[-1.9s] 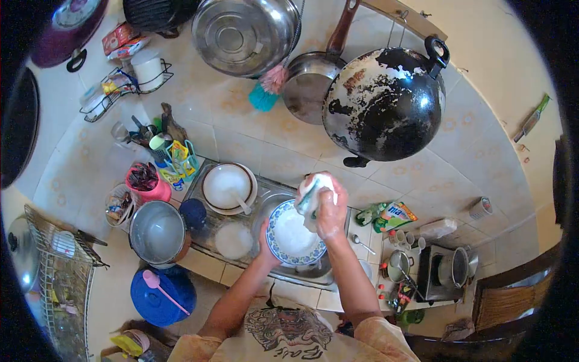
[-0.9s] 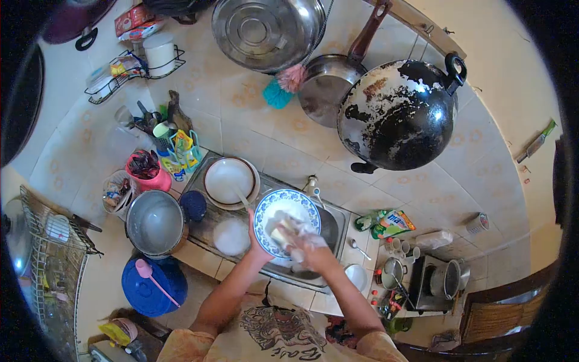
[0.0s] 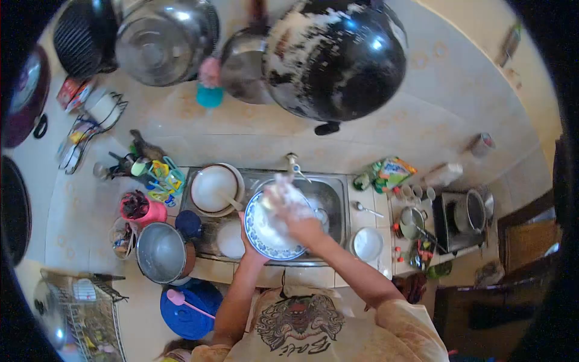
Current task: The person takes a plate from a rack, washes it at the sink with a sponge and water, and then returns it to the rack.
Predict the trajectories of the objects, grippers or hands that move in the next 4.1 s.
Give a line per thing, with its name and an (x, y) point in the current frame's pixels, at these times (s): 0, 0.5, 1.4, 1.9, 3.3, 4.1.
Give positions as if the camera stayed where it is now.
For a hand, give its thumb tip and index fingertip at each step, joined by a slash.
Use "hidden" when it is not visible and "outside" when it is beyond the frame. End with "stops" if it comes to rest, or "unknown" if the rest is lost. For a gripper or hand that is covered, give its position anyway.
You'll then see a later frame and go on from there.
white plate with blue floral rim: (279, 225) (276, 215) (273, 218) hidden (279, 223) (272, 213)
soapy green and yellow sponge: (275, 199) (271, 238) (262, 232) (277, 198) (272, 209) (274, 210)
left hand: (238, 211)/(270, 196) (233, 214)/(262, 197) (233, 214)/(254, 198) unknown
right hand: (282, 220)/(275, 197) (274, 246)/(260, 225) (270, 248)/(256, 221) (277, 213)/(270, 187) (273, 219)/(269, 194) (285, 211)/(287, 191)

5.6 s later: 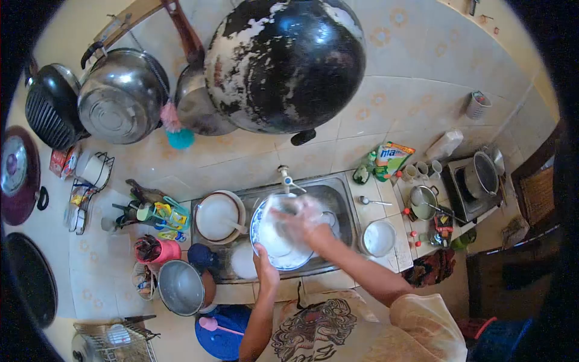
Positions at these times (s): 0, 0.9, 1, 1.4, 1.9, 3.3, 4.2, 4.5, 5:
white plate with blue floral rim: (282, 233) (269, 223) (281, 224) (273, 223) (262, 222) (269, 220) (264, 228) (266, 230) (269, 232)
soapy green and yellow sponge: (283, 213) (284, 225) (271, 205) (283, 208) (269, 220) (256, 216) (275, 218) (277, 222) (278, 254)
left hand: (252, 245)/(256, 234) (234, 243)/(244, 226) (246, 239)/(253, 227) (245, 238)/(250, 230) (238, 239)/(241, 231) (242, 239)/(243, 229) (238, 243)/(243, 238) (241, 246)/(244, 241) (243, 241)/(240, 229)
right hand: (287, 231)/(273, 217) (284, 232)/(269, 218) (273, 221)/(266, 202) (288, 219)/(280, 201) (277, 230)/(267, 215) (257, 225)/(246, 210) (276, 230)/(264, 217) (283, 231)/(270, 216) (291, 260)/(269, 243)

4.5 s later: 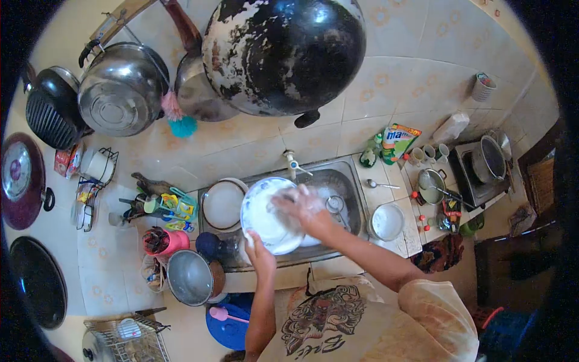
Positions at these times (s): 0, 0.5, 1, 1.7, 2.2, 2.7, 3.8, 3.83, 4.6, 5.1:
white plate with blue floral rim: (273, 215) (275, 217) (294, 209) (288, 209) (282, 209) (289, 212) (283, 206) (284, 207) (286, 207) (294, 215)
soapy green and yellow sponge: (283, 206) (286, 239) (323, 196) (296, 201) (292, 195) (305, 177) (281, 218) (288, 205) (310, 180) (301, 183)
left hand: (248, 232)/(251, 227) (250, 227)/(247, 215) (275, 228)/(278, 219) (280, 232)/(279, 225) (283, 235)/(282, 233) (286, 241)/(284, 237) (281, 239)/(280, 232) (281, 240)/(280, 233) (264, 231)/(264, 222) (282, 241)/(283, 234)
right hand: (290, 216)/(277, 200) (298, 245)/(276, 228) (312, 197)/(303, 190) (300, 214)/(296, 194) (291, 206)/(288, 191) (297, 194)/(299, 177) (280, 229)/(272, 210) (283, 218)/(279, 197) (313, 186)/(317, 172) (304, 190)/(308, 172)

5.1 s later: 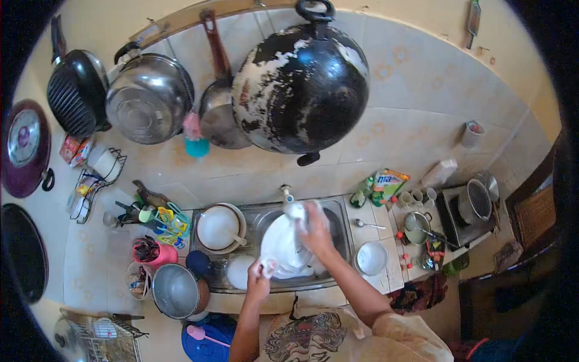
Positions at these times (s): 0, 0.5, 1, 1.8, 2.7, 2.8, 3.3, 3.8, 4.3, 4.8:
white plate with blue floral rim: (286, 243) (288, 236) (292, 242) (271, 236) (282, 245) (281, 244) (283, 253) (283, 242) (281, 237) (275, 245)
soapy green and yellow sponge: (297, 214) (312, 217) (311, 216) (281, 262) (297, 232) (273, 256) (311, 261) (391, 258) (366, 256) (368, 258)
left hand: (273, 266)/(274, 260) (263, 255)/(263, 249) (278, 262)/(280, 257) (246, 257)/(249, 250) (258, 260)/(259, 255) (260, 261)/(259, 255) (264, 266)/(264, 261) (267, 248)/(271, 245) (266, 244)/(269, 242) (272, 249)/(272, 248)
right hand: (299, 221)/(304, 205) (311, 224)/(318, 211) (308, 219)/(312, 207) (286, 269)/(277, 263) (295, 255)/(288, 240) (292, 264)/(283, 254) (319, 269)/(318, 258) (388, 256)/(392, 246) (366, 256)/(367, 245) (292, 225)/(294, 226)

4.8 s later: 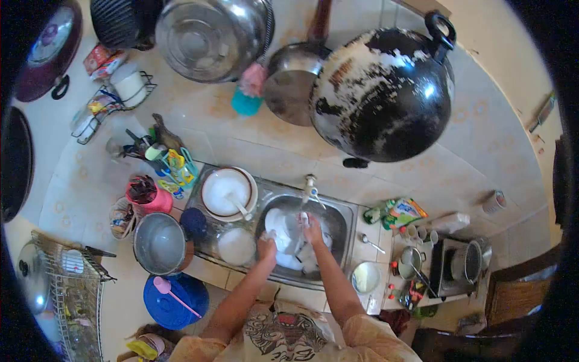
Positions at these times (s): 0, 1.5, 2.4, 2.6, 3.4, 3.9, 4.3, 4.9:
white plate with blue floral rim: (278, 230) (278, 235) (286, 216) (284, 211) (298, 216) (298, 213) (292, 205) (327, 223)
left hand: (273, 232)/(273, 231) (264, 239)/(264, 235) (262, 227)/(269, 225) (262, 229)/(270, 229) (277, 223)/(285, 225) (279, 221)/(283, 224) (278, 220)/(281, 222) (304, 203)/(304, 212)
right hand: (302, 216)/(302, 217) (296, 203)/(298, 201) (308, 217)/(304, 214) (306, 215)/(303, 211) (318, 221)/(315, 215) (318, 220)/(313, 214) (315, 212)/(309, 206) (346, 233)/(344, 226)

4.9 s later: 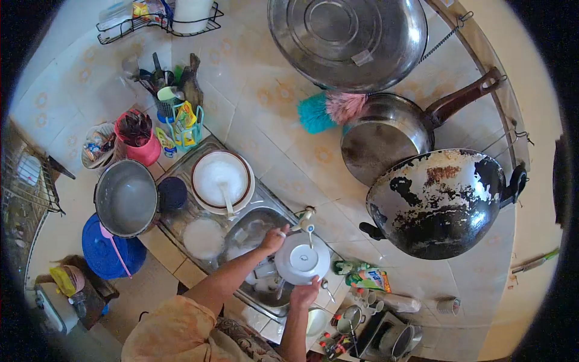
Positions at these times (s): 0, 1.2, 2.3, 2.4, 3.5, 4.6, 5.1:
white plate with blue floral rim: (303, 259) (273, 230) (263, 213) (262, 212) (268, 249) (280, 243) (282, 235)
left hand: (289, 227)/(284, 234) (256, 229)/(251, 229) (257, 233)/(252, 223) (258, 232)/(252, 222) (262, 233)/(264, 238) (267, 241)/(270, 241) (268, 240)/(264, 241)
right hand: (317, 277)/(317, 269) (294, 242)/(288, 233) (288, 208)/(278, 201) (286, 206)/(277, 202) (271, 260)/(273, 261) (292, 257)/(292, 253) (283, 252)/(289, 245)

